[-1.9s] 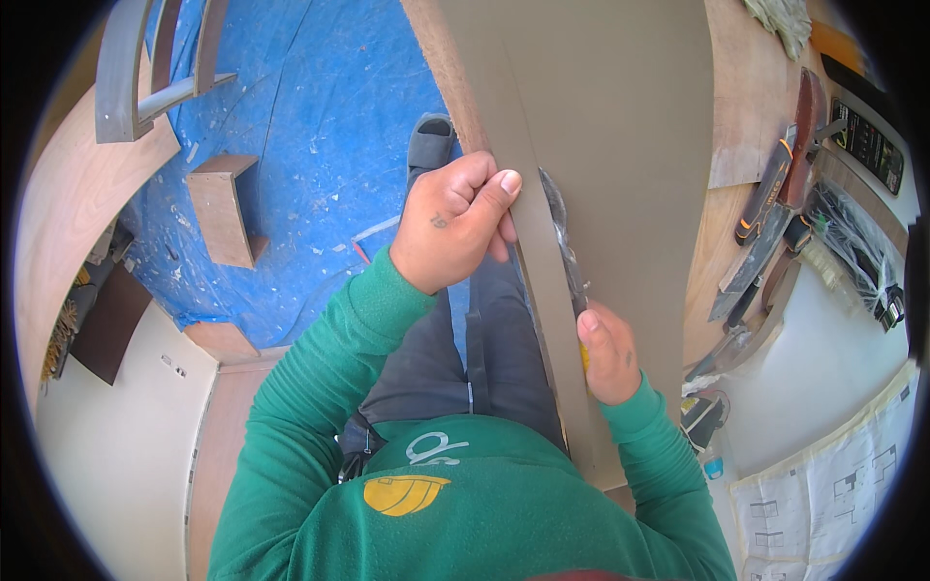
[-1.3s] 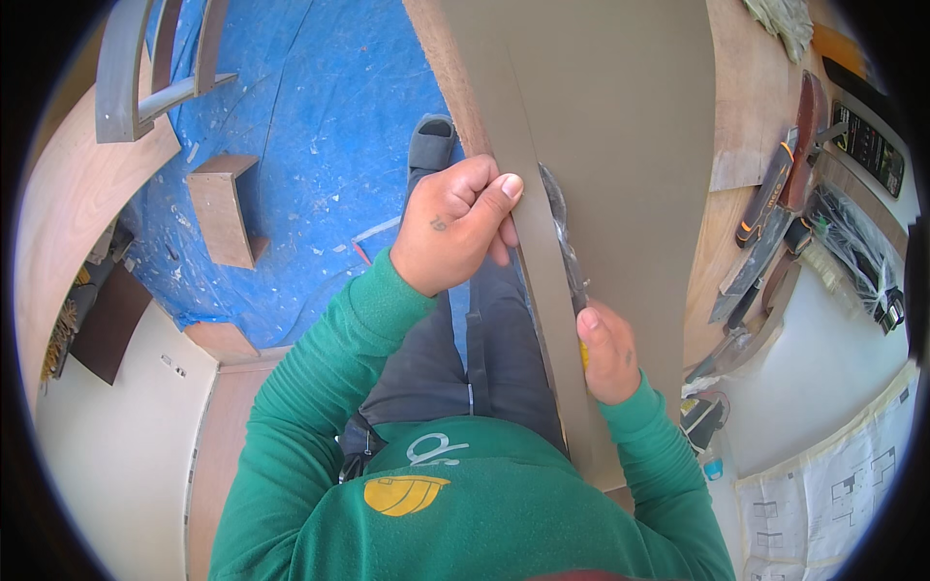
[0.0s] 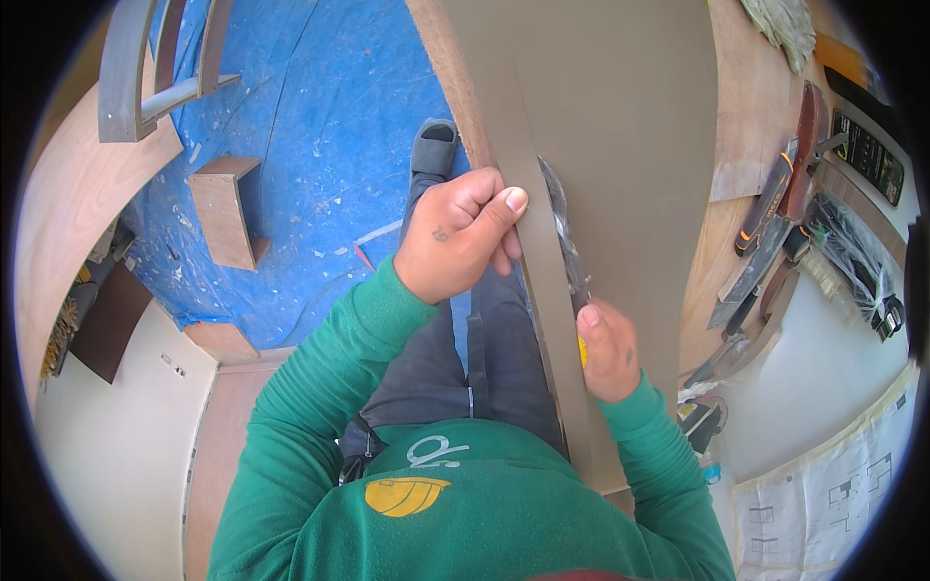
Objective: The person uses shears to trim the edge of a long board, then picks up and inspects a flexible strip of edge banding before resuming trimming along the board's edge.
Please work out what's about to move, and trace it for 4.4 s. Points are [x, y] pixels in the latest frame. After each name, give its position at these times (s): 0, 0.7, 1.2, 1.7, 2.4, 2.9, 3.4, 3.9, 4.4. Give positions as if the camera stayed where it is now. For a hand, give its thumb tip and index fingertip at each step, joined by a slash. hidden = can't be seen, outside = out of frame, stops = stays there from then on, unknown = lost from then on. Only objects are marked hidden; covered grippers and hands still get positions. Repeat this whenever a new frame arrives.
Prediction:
yellow-handled shears: [574, 272] [573, 267] [573, 260] [573, 253] [574, 247] [576, 240] [579, 249] [579, 285] [577, 279]
right hand: [588, 308]/[580, 334] [586, 301]/[579, 330] [587, 297]/[579, 323] [586, 286]/[571, 318] [589, 284]/[576, 312] [590, 277]/[557, 291] [594, 288]/[580, 317] [593, 319]/[582, 339] [590, 314]/[577, 337]

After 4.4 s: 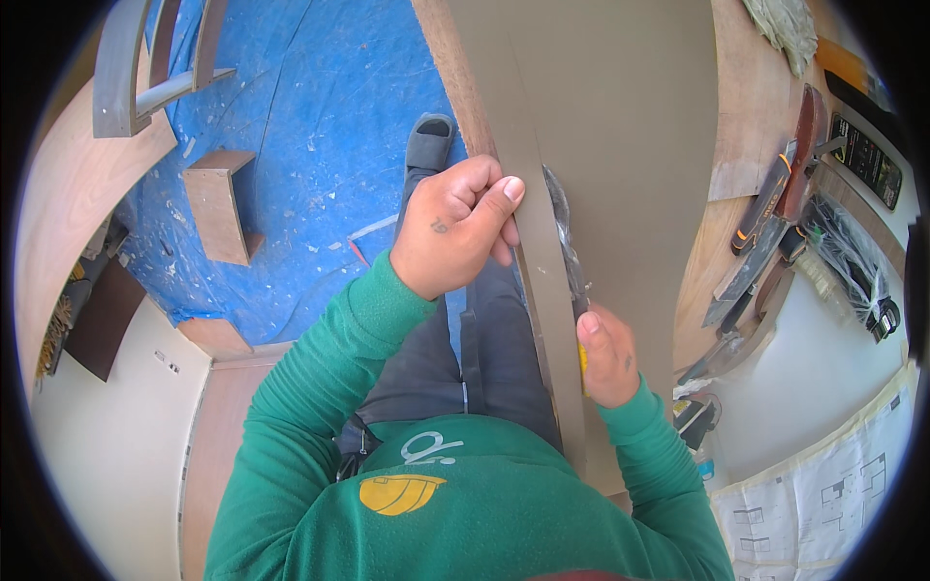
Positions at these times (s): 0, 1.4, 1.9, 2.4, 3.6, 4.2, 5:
yellow-handled shears: [574, 276] [574, 262] [573, 256] [572, 248] [573, 254] [571, 254] [570, 244]
long grey-brown laminate sheet: [604, 186] [604, 181] [604, 178] [604, 175] [599, 161] stops
right hand: [586, 312]/[573, 334] [587, 298]/[573, 323] [585, 292]/[574, 319] [589, 284]/[569, 308] [587, 288]/[566, 308] [586, 289]/[574, 316] [583, 281]/[572, 311]

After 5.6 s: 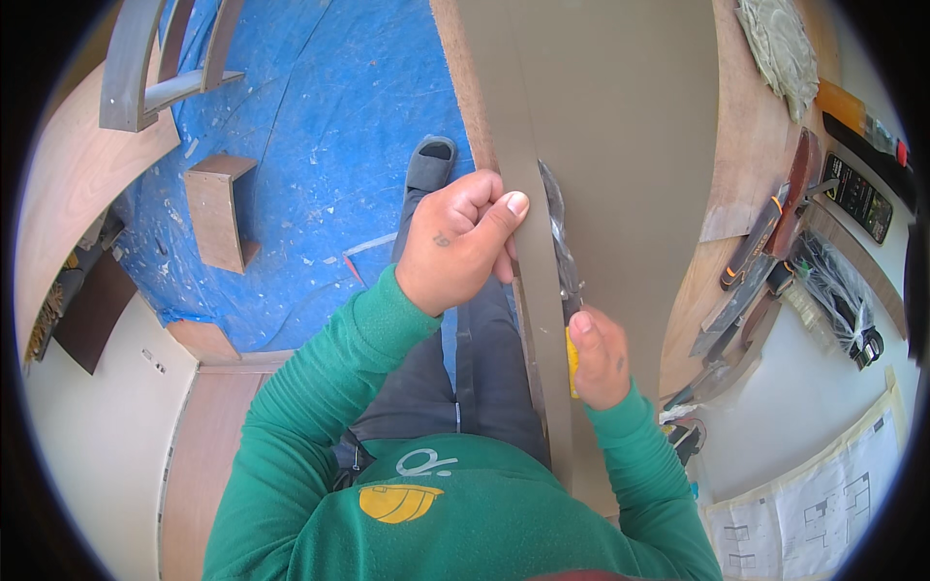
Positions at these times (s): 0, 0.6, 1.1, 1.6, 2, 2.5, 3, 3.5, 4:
yellow-handled shears: [568, 276] [568, 269] [566, 265] [566, 260] [567, 259] [568, 255] [568, 250] [568, 278] [565, 269]
left hand: [517, 196]/[517, 225] [518, 199]/[515, 229] [518, 204]/[515, 232] [518, 207]/[511, 236] [517, 210]/[511, 239] [520, 213]/[513, 241] [520, 214]/[519, 240] [506, 155]/[506, 187] [505, 156]/[502, 190]

